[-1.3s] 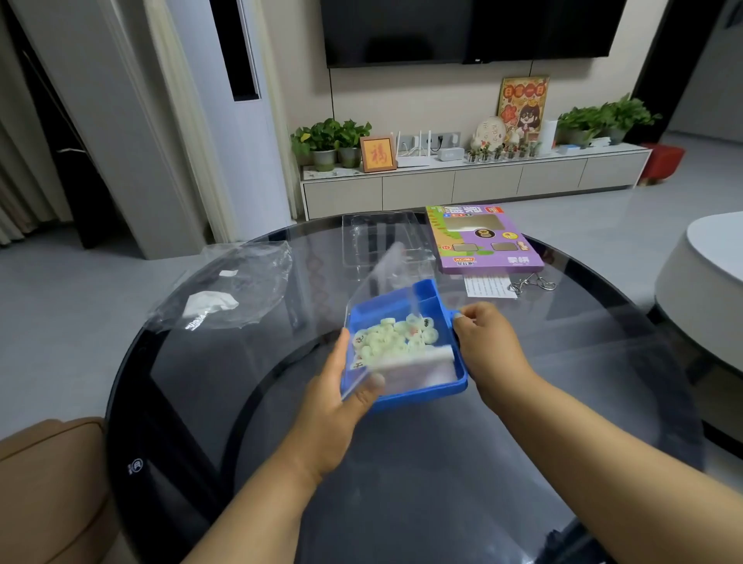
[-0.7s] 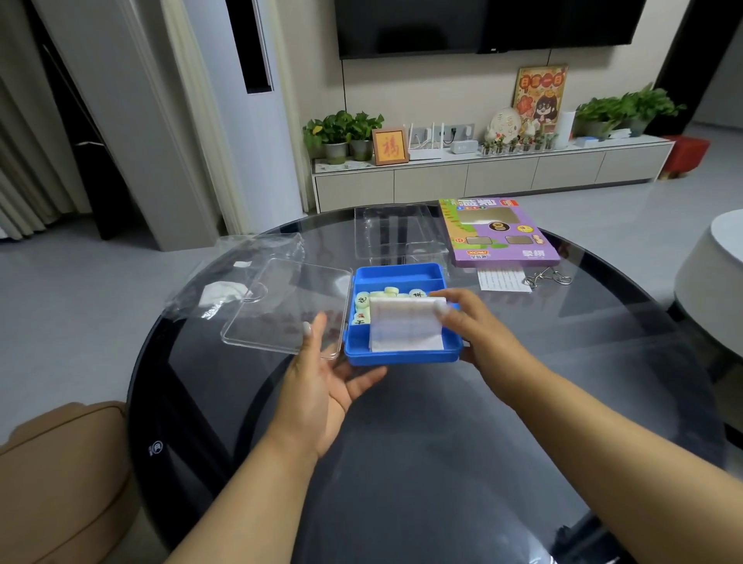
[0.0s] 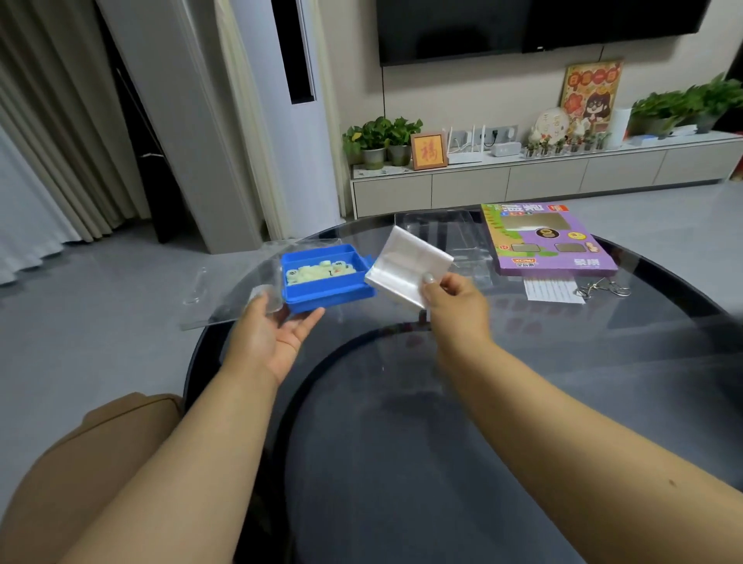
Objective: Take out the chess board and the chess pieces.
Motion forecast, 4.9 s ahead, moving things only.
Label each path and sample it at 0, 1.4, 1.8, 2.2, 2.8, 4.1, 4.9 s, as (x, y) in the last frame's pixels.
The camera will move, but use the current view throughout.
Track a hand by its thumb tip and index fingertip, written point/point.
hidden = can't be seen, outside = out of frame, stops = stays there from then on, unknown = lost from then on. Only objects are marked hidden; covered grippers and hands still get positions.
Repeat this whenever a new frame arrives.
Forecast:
blue plastic case with clear hinged lid: (323, 279) (312, 299) stops
white chess board sheet with red grid: (407, 266) (495, 418) (495, 445) (505, 441) (571, 453) (588, 539) outside
left hand: (274, 292)/(283, 287) (390, 341)/(398, 349) (355, 339)/(357, 334) (399, 348)/(402, 357) (403, 328)/(414, 321) (436, 341)/(428, 340) (442, 346)/(449, 365)
right hand: (425, 275)/(418, 287) (475, 325)/(495, 367) (486, 354)/(508, 391) (464, 381)/(482, 354) (512, 315)/(511, 331) (533, 299)/(543, 305) (406, 388)/(415, 396)

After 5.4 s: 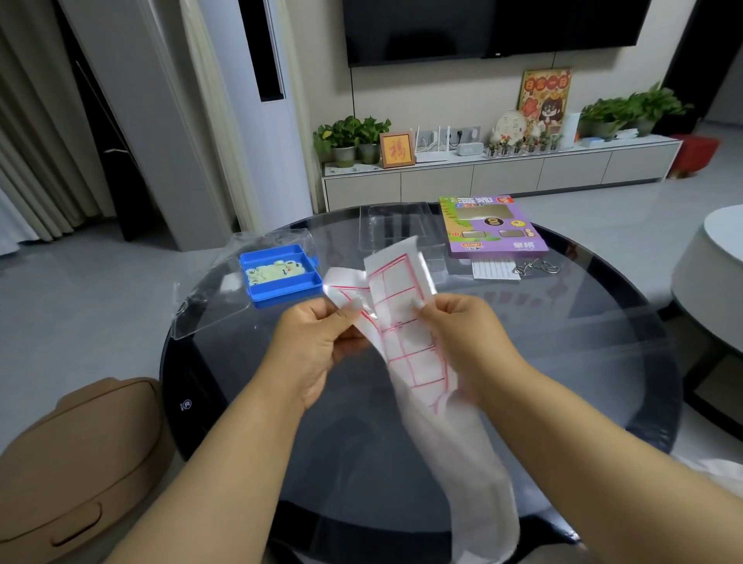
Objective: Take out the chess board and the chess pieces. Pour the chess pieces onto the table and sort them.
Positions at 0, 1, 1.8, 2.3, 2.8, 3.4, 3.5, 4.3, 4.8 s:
blue plastic case with clear hinged lid: (279, 274) (279, 274) (279, 274) (278, 270) (255, 251) (209, 273) (207, 285) (179, 343) (180, 350)
white chess board sheet with red grid: (424, 384) (403, 392) (385, 350) stops
left hand: (360, 303)/(368, 307) (343, 355)/(334, 327) (306, 300)/(305, 316) (270, 289)/(271, 296) (240, 276)/(242, 281) (184, 310)/(187, 306) (185, 325)/(186, 318) (181, 374)/(151, 334) (176, 377)/(147, 342)
right hand: (412, 299)/(412, 329) (422, 318)/(439, 297) (388, 328)/(403, 294) (388, 326)/(402, 292) (388, 328)/(403, 294) (379, 316)/(400, 284) (358, 299)/(382, 268) (179, 330)/(204, 314) (182, 328)/(198, 324)

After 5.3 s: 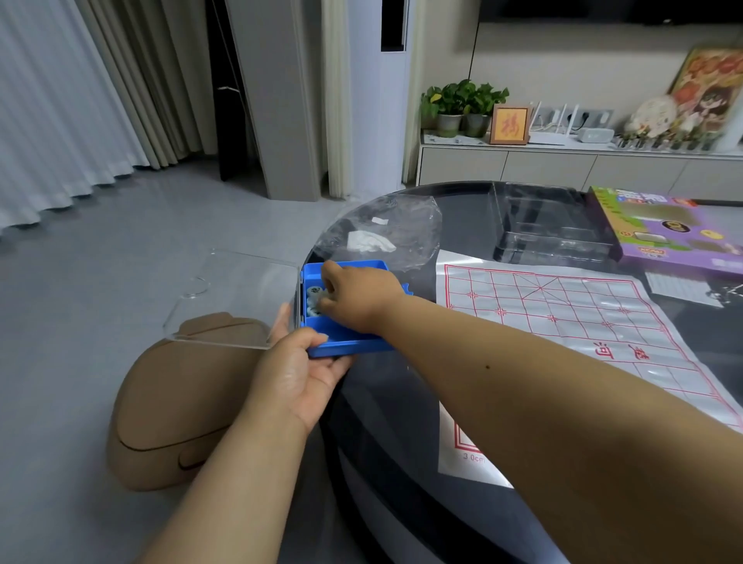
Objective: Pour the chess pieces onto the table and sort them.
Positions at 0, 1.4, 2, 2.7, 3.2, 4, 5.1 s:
blue plastic case with clear hinged lid: (340, 313) (307, 310) (302, 313) (308, 312) stops
left hand: (329, 337)/(303, 289) (272, 344)/(246, 301) (263, 333)/(242, 303) (263, 329)/(244, 301) stops
right hand: (319, 293)/(336, 287) (368, 287)/(386, 291) (360, 282)/(374, 286) (402, 241)/(372, 281) (378, 280)/(377, 281) (365, 275)/(379, 293) (367, 282)/(369, 271)

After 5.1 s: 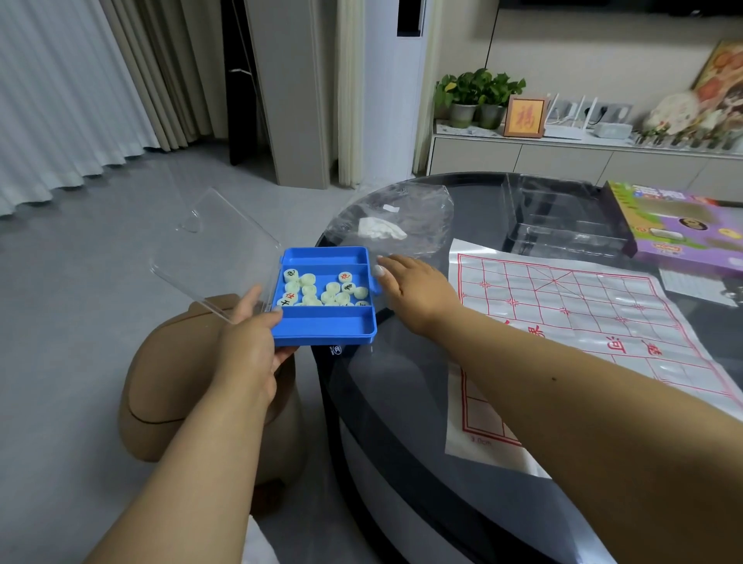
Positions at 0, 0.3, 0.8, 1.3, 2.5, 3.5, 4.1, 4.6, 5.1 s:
handful of pale round chess pieces: hidden hidden hidden hidden hidden hidden (355, 270) (328, 274) (390, 293)
left hand: (278, 310)/(261, 282) (279, 310)/(262, 282) (280, 309)/(261, 282) (280, 309)/(261, 282) (272, 315)/(253, 286) (272, 317)/(253, 286) (271, 316)/(254, 289) (273, 315)/(255, 287) (265, 313)/(247, 289)
right hand: (378, 267)/(379, 257) (384, 268)/(390, 263) (387, 273)/(386, 261) (321, 272)/(339, 272) (303, 289)/(313, 289) (292, 287)/(319, 301) (350, 241)/(363, 271) (317, 245)/(339, 272) (381, 261)/(402, 279)

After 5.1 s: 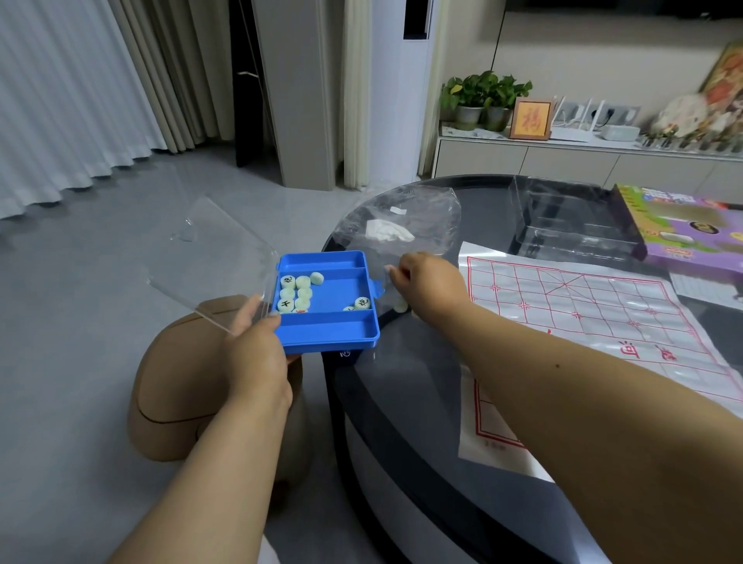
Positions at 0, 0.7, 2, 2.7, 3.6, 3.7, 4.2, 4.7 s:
blue plastic case with clear hinged lid: (324, 301) (324, 303) (318, 306) (326, 306) (309, 312) stops
left hand: (274, 314)/(257, 291) (272, 315)/(257, 291) (275, 319)/(260, 291) (274, 308)/(271, 292) (210, 318)/(240, 303) stops
right hand: (389, 264)/(410, 282) (384, 273)/(391, 271) (314, 291)/(314, 295) (290, 294)/(292, 287) (259, 307)/(271, 310) (254, 306)/(270, 311) (252, 305)/(281, 324) (266, 288)/(290, 303)

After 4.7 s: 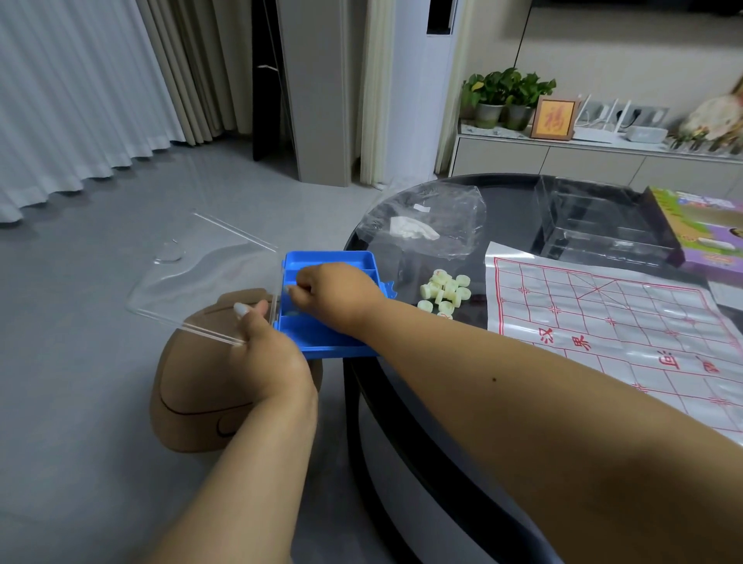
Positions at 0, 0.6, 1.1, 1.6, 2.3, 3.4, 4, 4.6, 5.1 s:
handful of pale round chess pieces: hidden (357, 297) (360, 297) (360, 297) (339, 301) (339, 303) hidden hidden hidden
left hand: (234, 307)/(264, 295) (227, 304)/(253, 294) (229, 303)/(255, 293) (230, 304)/(256, 294) (233, 305)/(262, 296) (235, 304)/(260, 295) (248, 307)/(275, 296) (250, 311)/(277, 302) (252, 313)/(277, 302)
right hand: (293, 282)/(318, 298) (382, 253)/(405, 268) (396, 274)/(397, 272) (404, 262)/(396, 264) (347, 292)/(335, 287) (366, 276)/(350, 273) (289, 303)/(301, 293) (285, 302)/(299, 300) (285, 298)/(311, 307)

